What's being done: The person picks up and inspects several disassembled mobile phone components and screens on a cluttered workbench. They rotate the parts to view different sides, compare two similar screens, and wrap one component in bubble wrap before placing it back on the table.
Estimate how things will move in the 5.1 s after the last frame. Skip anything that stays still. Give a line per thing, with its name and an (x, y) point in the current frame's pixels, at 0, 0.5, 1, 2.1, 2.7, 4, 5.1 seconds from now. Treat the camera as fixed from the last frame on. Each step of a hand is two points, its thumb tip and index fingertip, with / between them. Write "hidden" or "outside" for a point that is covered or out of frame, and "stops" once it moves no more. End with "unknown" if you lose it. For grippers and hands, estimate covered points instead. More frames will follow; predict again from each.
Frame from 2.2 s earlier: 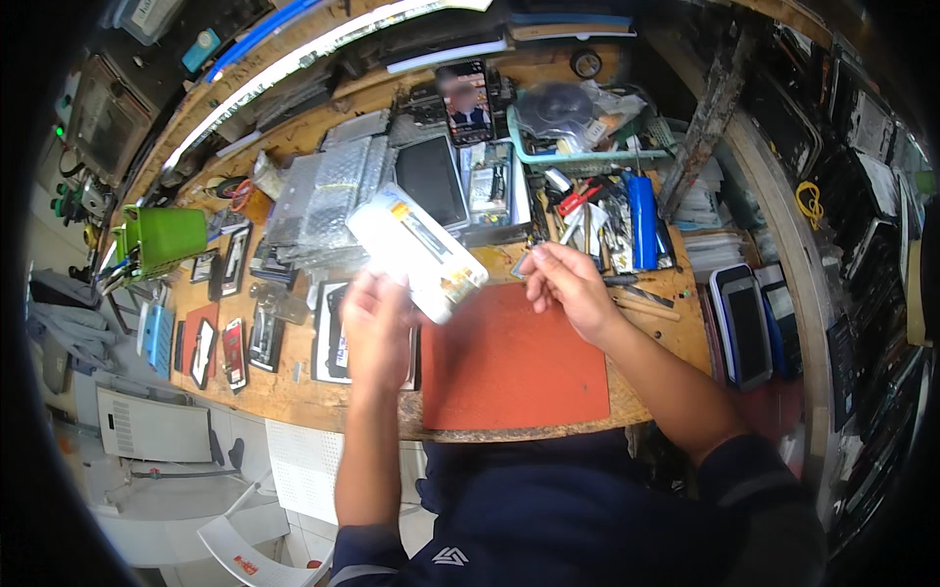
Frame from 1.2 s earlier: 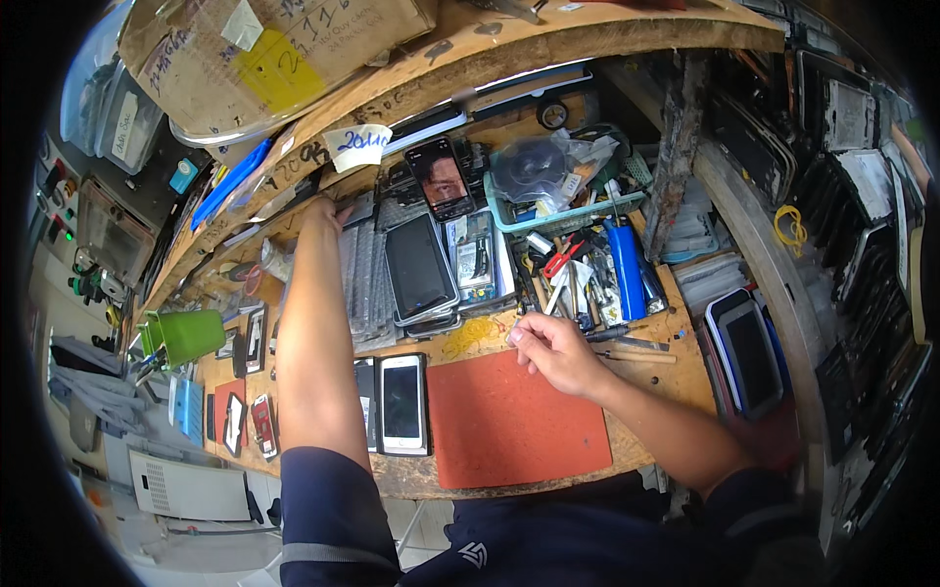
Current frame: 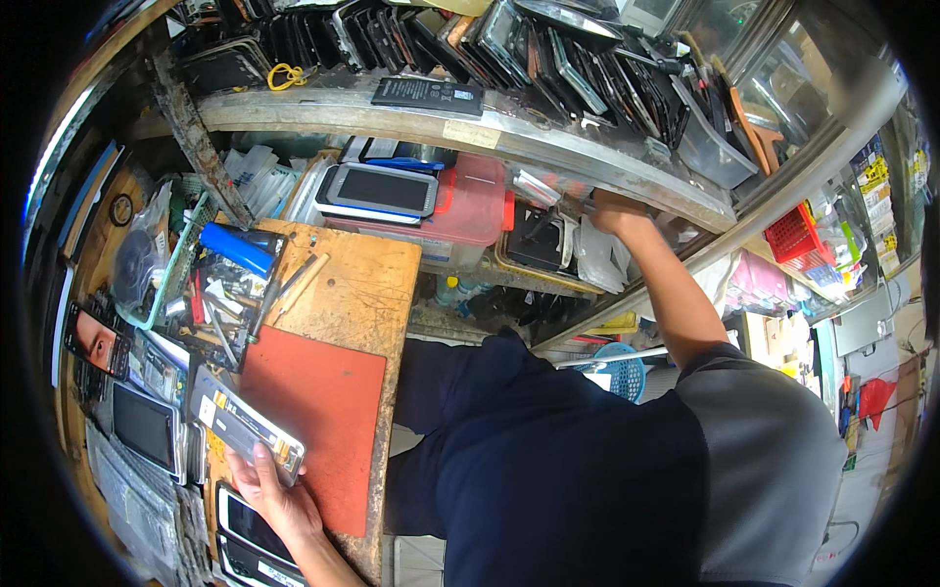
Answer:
grey-backed phone screen with orange flex cable: (247, 427) (237, 426) (209, 408) (219, 390) (244, 408) (231, 468) (206, 471)
bubble wrap sleeve: hidden (369, 307) (179, 432) (166, 493) (182, 438) (192, 521) (200, 479)
left hand: (256, 451)/(238, 431) (233, 443)/(239, 422) (211, 419)/(219, 410) (175, 502)/(163, 503) (194, 451)/(183, 450) (187, 552)/(151, 519) (186, 514)/(154, 464)
right hand: (591, 207)/(590, 185) (411, 285)/(398, 266) (212, 404)/(214, 385) (222, 384)/(224, 373) (232, 402)/(236, 388) (249, 427)/(252, 435) (254, 439)/(243, 436)

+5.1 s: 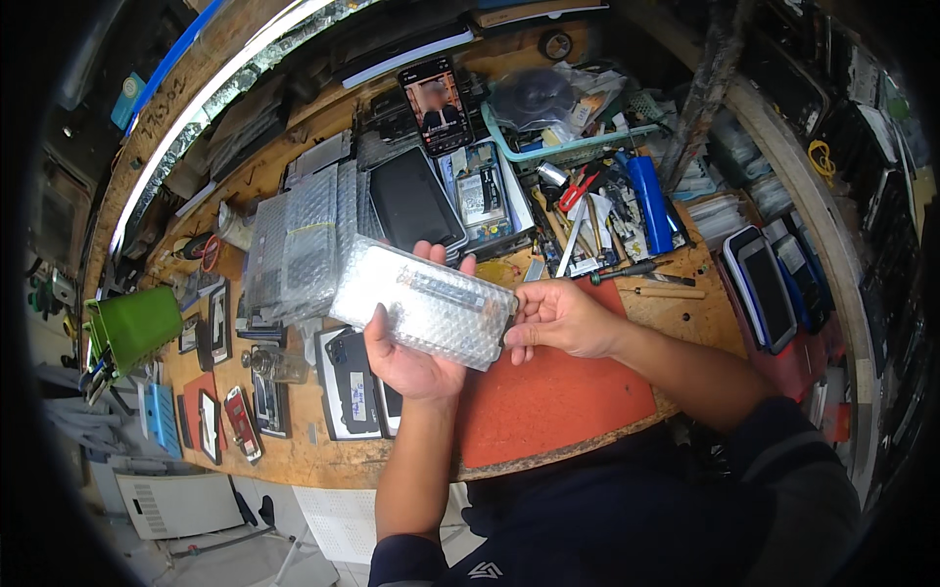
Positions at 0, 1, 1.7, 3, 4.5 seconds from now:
smartphone playing a video: (435, 106) (435, 106) (435, 106) (526, 103) (511, 108)
left hand: (371, 309)/(388, 243) (286, 154)/(292, 152) (407, 102)/(341, 99) (546, 113)/(486, 63) (516, 294)/(509, 304)
right hand: (506, 336)/(495, 317) (515, 284)/(520, 301) (509, 286)/(519, 302) (505, 293)/(511, 294) (466, 134)/(476, 120)

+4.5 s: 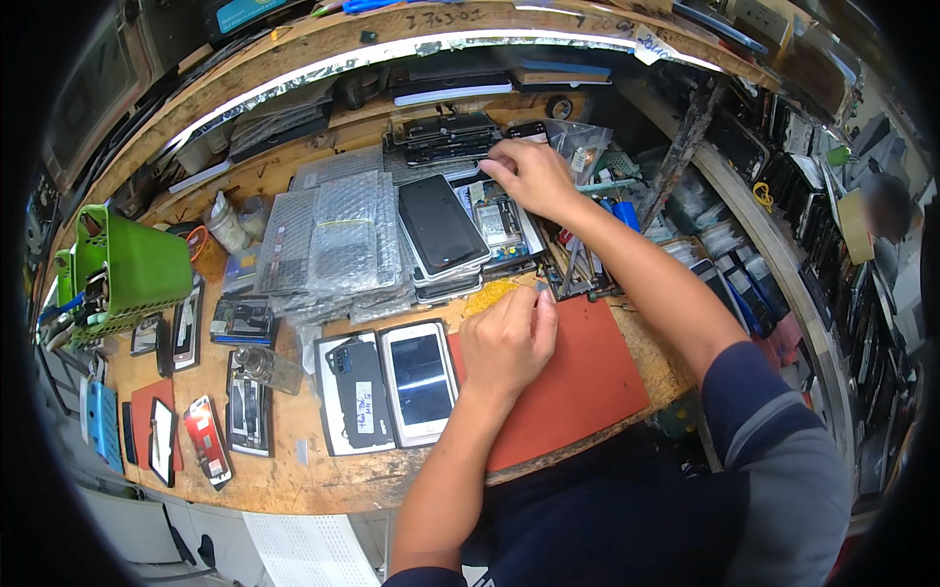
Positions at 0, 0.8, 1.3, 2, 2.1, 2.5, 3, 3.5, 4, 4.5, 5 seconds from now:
stack of phone screens: (445, 129) (428, 130) (460, 258) (465, 294) (466, 297) (462, 298) stops
blue-backed phone screen: hidden hidden hidden (472, 291) (474, 294) (475, 297) (475, 297) (479, 293) (496, 259) (496, 255) (472, 300)
left hand: (543, 296)/(537, 305) (527, 287)/(520, 299) (489, 283)/(455, 246) (424, 286)/(452, 241) (413, 285)/(457, 245) (393, 295)/(459, 248) (392, 293)/(464, 246) (397, 289)/(467, 245) (403, 286)/(449, 252) (401, 287)/(446, 253) (398, 287)/(459, 253)
right hand: (489, 169)/(497, 159) (469, 132)/(461, 122) (511, 282)/(508, 258) (513, 364)/(519, 292) (513, 367)/(519, 293) (518, 362)/(526, 299) (520, 360)/(528, 299) (531, 351)/(531, 296) (543, 285)/(521, 273) (536, 281)/(519, 278) (518, 355)/(513, 280)

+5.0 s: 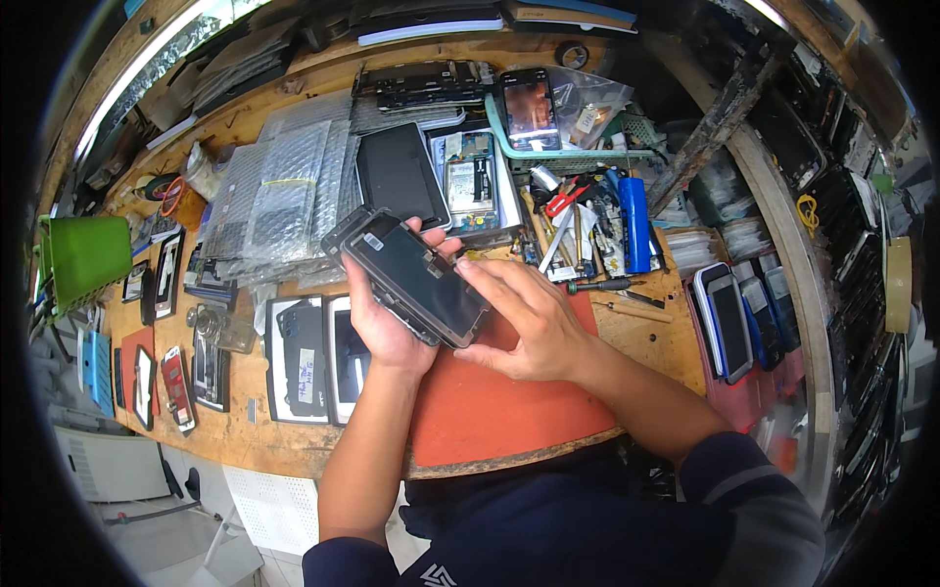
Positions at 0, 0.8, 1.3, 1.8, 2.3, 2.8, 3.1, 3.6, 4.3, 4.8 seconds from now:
blue-backed phone screen: (419, 279) (425, 280) (415, 277) (417, 278) (421, 272) (472, 214) (493, 209) (484, 211) stops
left hand: (339, 255)/(415, 220) (330, 261)/(414, 211) (322, 268)/(413, 212) (321, 272)/(415, 214) (334, 265)/(408, 214) (319, 262)/(394, 212) (310, 264)/(397, 211) (322, 260)/(418, 215) stops
right hand: (465, 349)/(466, 263) (462, 360)/(494, 280) (464, 357)/(491, 282) (465, 356)/(490, 284) (465, 351)/(478, 268) (507, 297)/(528, 223) (515, 265)/(538, 214) (509, 275)/(532, 223) (468, 353)/(484, 283) (466, 356)/(483, 289)

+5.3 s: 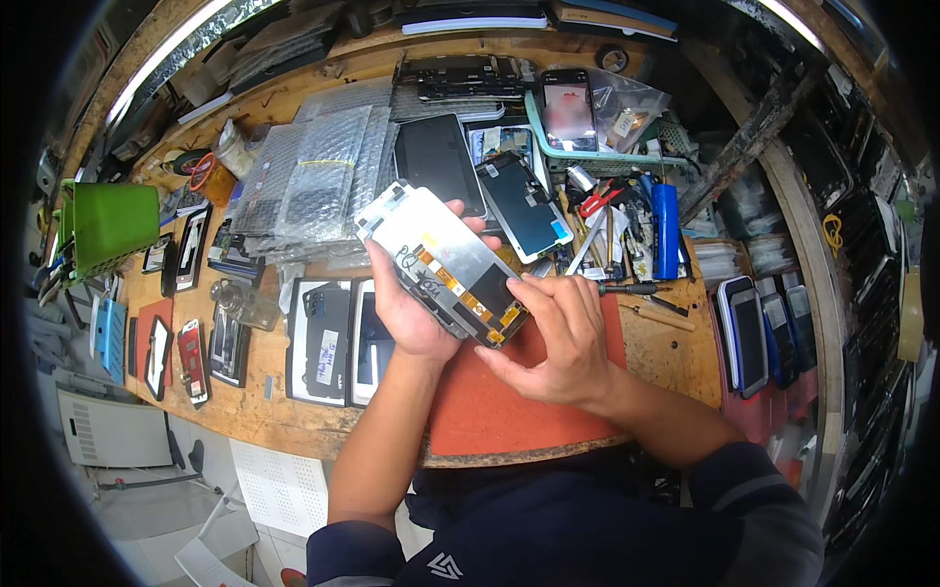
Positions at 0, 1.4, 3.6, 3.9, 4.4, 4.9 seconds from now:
stack of phone screens: (432, 269) (423, 262) (421, 272) (417, 274) (405, 268) (401, 253)
silver-backed phone screen with handwriting: (452, 267) (538, 194) (512, 338) stops
black phone screen with white-edged back: hidden (451, 273) (458, 283) (458, 283) (454, 280) (473, 265)
left hand: (361, 243)/(444, 201) (354, 237)/(444, 200) (346, 255)/(444, 205) (342, 259)/(443, 206) (325, 262)/(425, 190) (368, 240)/(432, 193)
right hand: (493, 349)/(518, 281) (603, 262)/(547, 228) (501, 362)/(529, 277) (503, 363)/(529, 277) (502, 357)/(530, 273) (514, 330)/(526, 254)

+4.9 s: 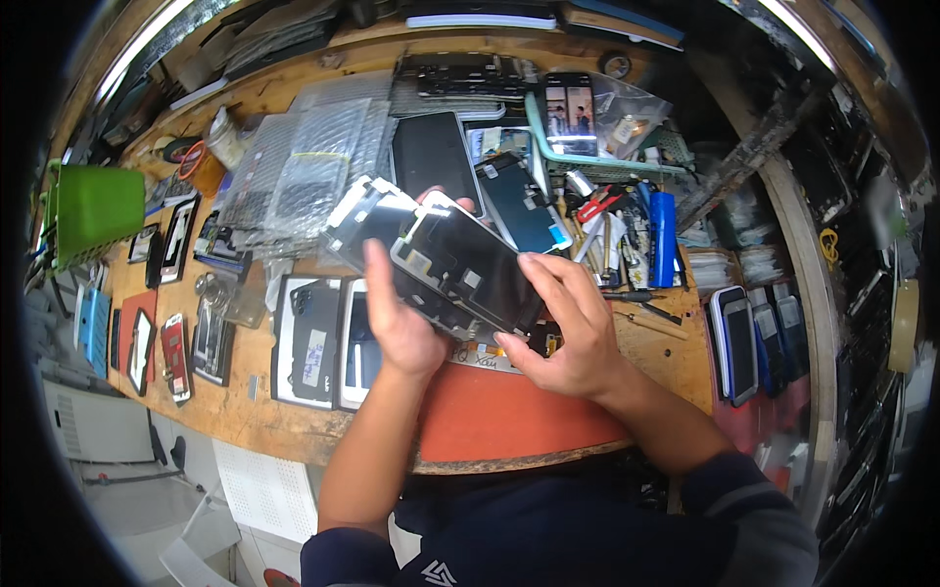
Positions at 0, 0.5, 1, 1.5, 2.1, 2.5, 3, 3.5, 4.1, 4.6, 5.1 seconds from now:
stack of phone screens: (397, 252) (414, 264) (422, 264) (427, 265) (432, 266) (429, 267) (420, 267) (315, 268) (367, 268) (490, 307) (481, 333)
black phone screen with white-edged back: (470, 267) (563, 202) (560, 204) (557, 206) (566, 207) (573, 209) (567, 216) (474, 276) (492, 332) (473, 344) hidden
left hand: (363, 237)/(431, 191) (338, 243)/(430, 194) (338, 246)/(450, 200) (344, 243)/(458, 204) (350, 242)/(467, 208) (340, 243)/(465, 203) (336, 247)/(457, 203) (236, 267)/(315, 183) (278, 252)/(357, 178) (312, 283)/(350, 183) (295, 258)/(351, 208)
right hand: (510, 335)/(526, 257) (623, 235)/(564, 209) (627, 244)/(559, 216) (625, 243)/(556, 220) (628, 244)/(558, 225) (628, 245)/(562, 225) (626, 261)/(555, 236) (517, 347)/(505, 289) (506, 363)/(517, 306) (520, 358)/(521, 281) (517, 372)/(511, 300)

